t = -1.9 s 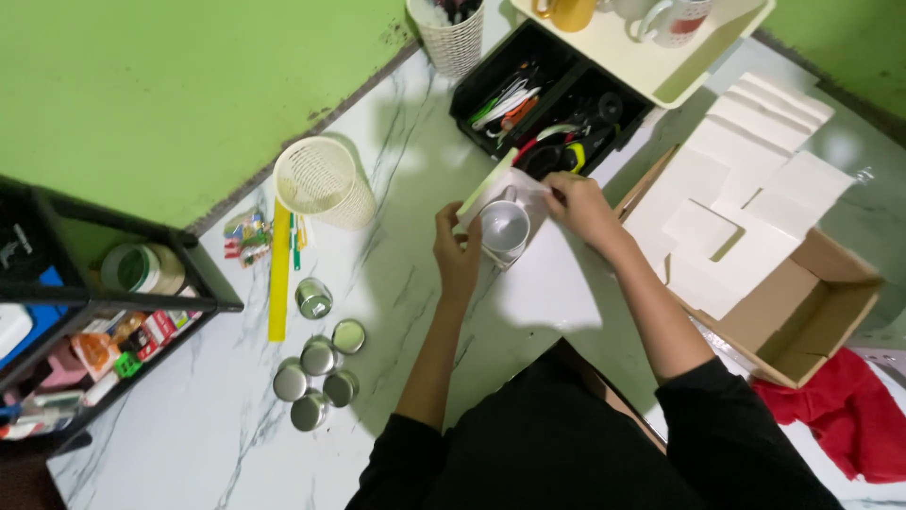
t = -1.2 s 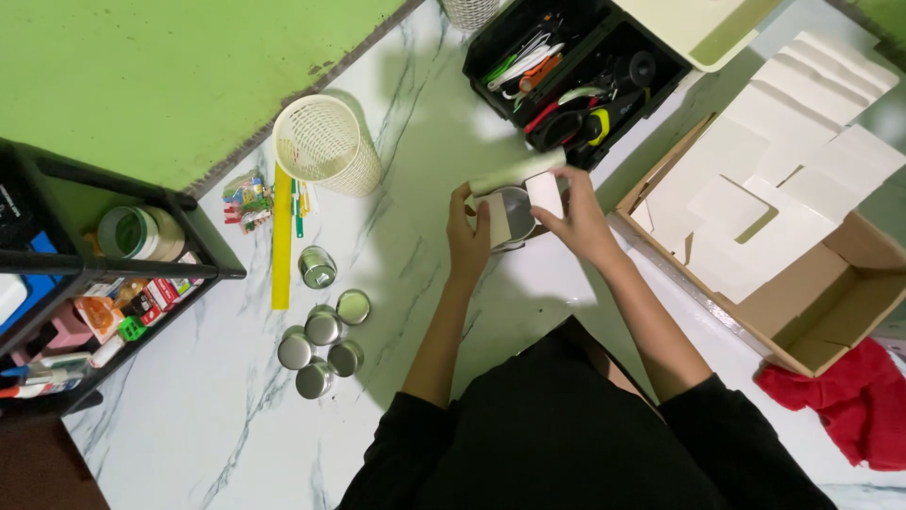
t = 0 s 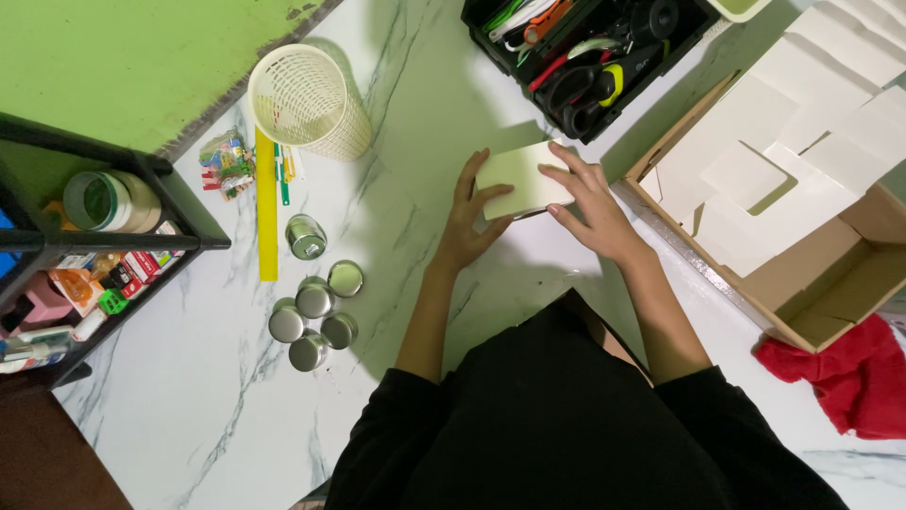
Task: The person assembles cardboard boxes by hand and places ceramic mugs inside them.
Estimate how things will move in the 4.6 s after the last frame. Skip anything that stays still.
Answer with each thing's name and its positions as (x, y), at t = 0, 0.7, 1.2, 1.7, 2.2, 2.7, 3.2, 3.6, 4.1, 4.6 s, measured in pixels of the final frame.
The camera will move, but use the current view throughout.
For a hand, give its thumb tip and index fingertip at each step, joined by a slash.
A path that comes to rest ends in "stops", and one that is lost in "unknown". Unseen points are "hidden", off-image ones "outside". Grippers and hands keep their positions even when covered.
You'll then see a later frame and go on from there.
small white cardboard box: (522, 181) (521, 190) (497, 246) (384, 439) outside outside outside outside outside outside
left hand: (512, 218)/(510, 190) (514, 229)/(519, 202) (497, 281)/(489, 255) (417, 465)/(389, 446) outside outside outside outside outside outside
right hand: (548, 210)/(541, 170) (534, 227)/(532, 187) (515, 273)/(511, 208) (422, 439)/(371, 389) outside outside outside outside outside outside

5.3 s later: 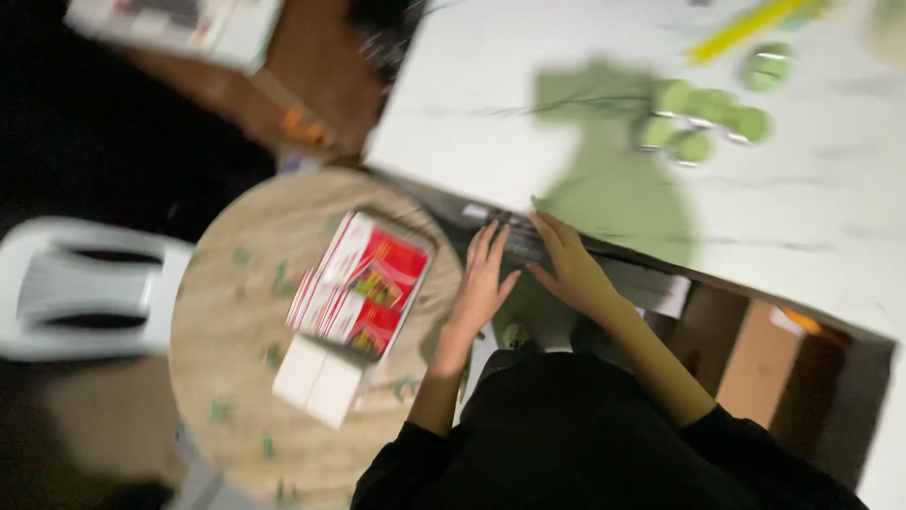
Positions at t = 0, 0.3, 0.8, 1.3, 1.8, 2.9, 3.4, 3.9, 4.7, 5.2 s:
left hand: (517, 273)/(504, 228) (682, 290)/(698, 246) outside outside outside outside outside outside outside outside
right hand: (531, 268)/(535, 215) (708, 293)/(754, 241) outside outside outside outside outside outside outside outside

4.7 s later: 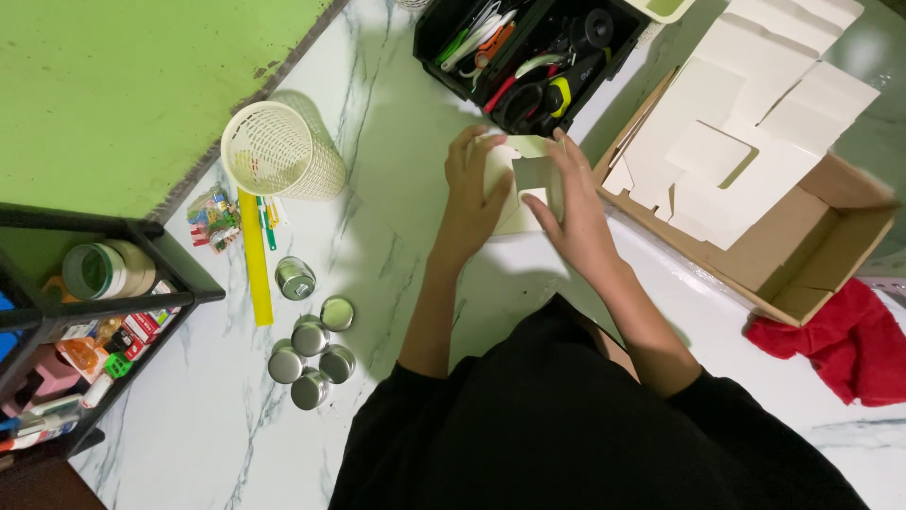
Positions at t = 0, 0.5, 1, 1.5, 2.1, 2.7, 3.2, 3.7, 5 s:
white folding cardboard box: (520, 184) (515, 192) (514, 195) (521, 197) (527, 204) (527, 203) (525, 193) (494, 185) (487, 178)
left hand: (510, 177)/(503, 139) (536, 249)/(523, 182) (517, 222)/(507, 185) (523, 227)/(509, 172) (513, 236)/(512, 177) (520, 229)/(508, 170) (532, 230)/(481, 166) (473, 237)/(426, 177) (460, 226)/(443, 180)
right hand: (524, 200)/(547, 145) (551, 186)/(541, 147) (538, 183)/(529, 151) (518, 204)/(533, 156) (517, 208)/(529, 165) (521, 193)/(532, 145) (523, 199)/(528, 139) (490, 254)/(463, 210) (546, 170)/(537, 146)

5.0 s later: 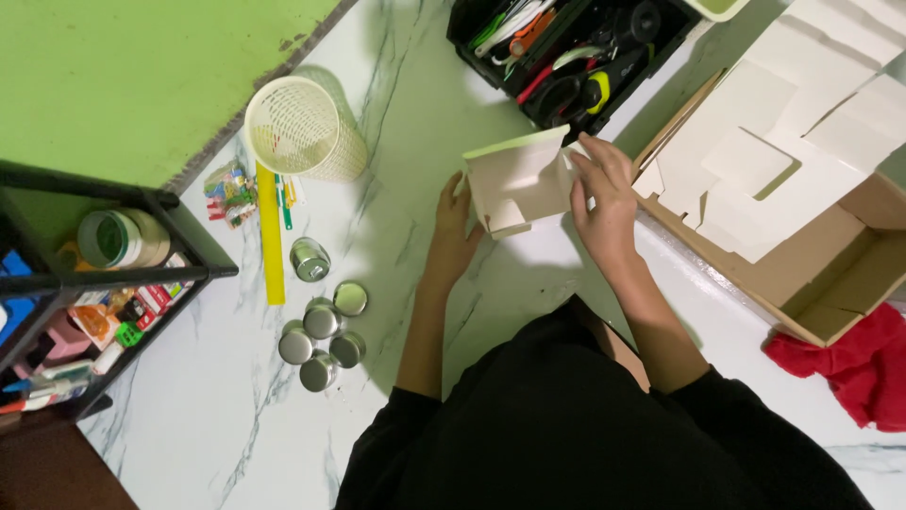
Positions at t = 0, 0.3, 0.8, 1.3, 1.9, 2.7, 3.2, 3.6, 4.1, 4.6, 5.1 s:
white folding cardboard box: (521, 186) (533, 183) (535, 174) (545, 267) (545, 267) (545, 267) (545, 267) (439, 217) (454, 217) (463, 215) (466, 213)
white mug with red pattern: hidden hidden hidden outside outside (626, 30) (497, 237) (503, 229) (485, 211) (469, 229) (476, 220)
left hand: (483, 226)/(471, 178) (483, 210)/(473, 172) (475, 188)/(453, 153) (520, 100)/(529, 67) outside outside (452, 145)/(463, 108) (439, 217)/(439, 197) (472, 260)/(454, 198) (484, 267)/(448, 195) (483, 268)/(453, 197)
right hand: (578, 180)/(572, 155) (571, 187)/(581, 150) (576, 186)/(589, 140) (629, 141)/(634, 98) outside (625, 88)/outside (512, 261)/(513, 150) (504, 236)/(543, 169) (468, 216)/(539, 162) (451, 253)/(505, 189) (458, 235)/(500, 192)

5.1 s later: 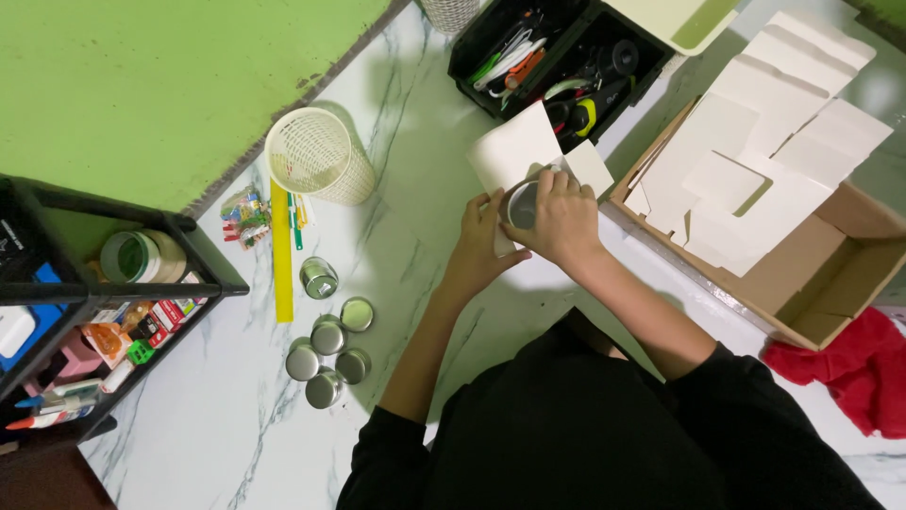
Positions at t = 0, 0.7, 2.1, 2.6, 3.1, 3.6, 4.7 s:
white folding cardboard box: (529, 191) (529, 199) (527, 212) (530, 209) (528, 213) (529, 203) (429, 478)
left hand: (531, 258)/(500, 189) (526, 258)/(500, 198) (499, 247)/(504, 225) (511, 254)/(510, 239) (511, 262)/(510, 252) (527, 238)/(506, 229) (464, 500)/(432, 486)
right hand: (504, 228)/(547, 183) (527, 206)/(559, 182) (553, 249)/(543, 221) (558, 245)/(547, 222) (557, 245)/(544, 229) (534, 240)/(547, 211) (469, 484)/(438, 438)

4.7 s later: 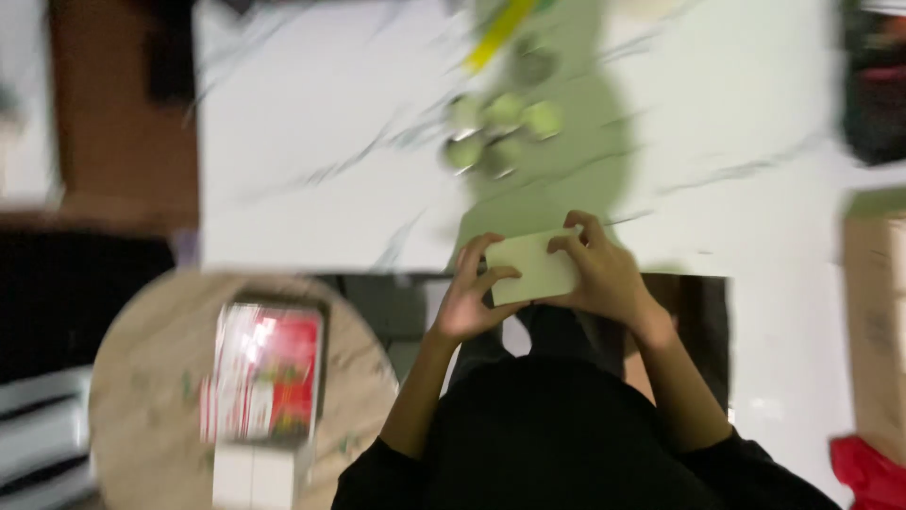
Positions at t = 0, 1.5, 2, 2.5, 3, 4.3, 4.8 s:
white folding cardboard box: (532, 266) outside outside outside outside outside hidden
left hand: (523, 304)/(514, 274) outside outside outside outside (407, 347)/(393, 304) (654, 366)/(689, 331)
right hand: (539, 299)/(553, 248) outside (181, 505)/(123, 505) (191, 495)/(130, 494) (197, 486)/(138, 487) (410, 327)/(406, 272) (695, 372)/(748, 334)

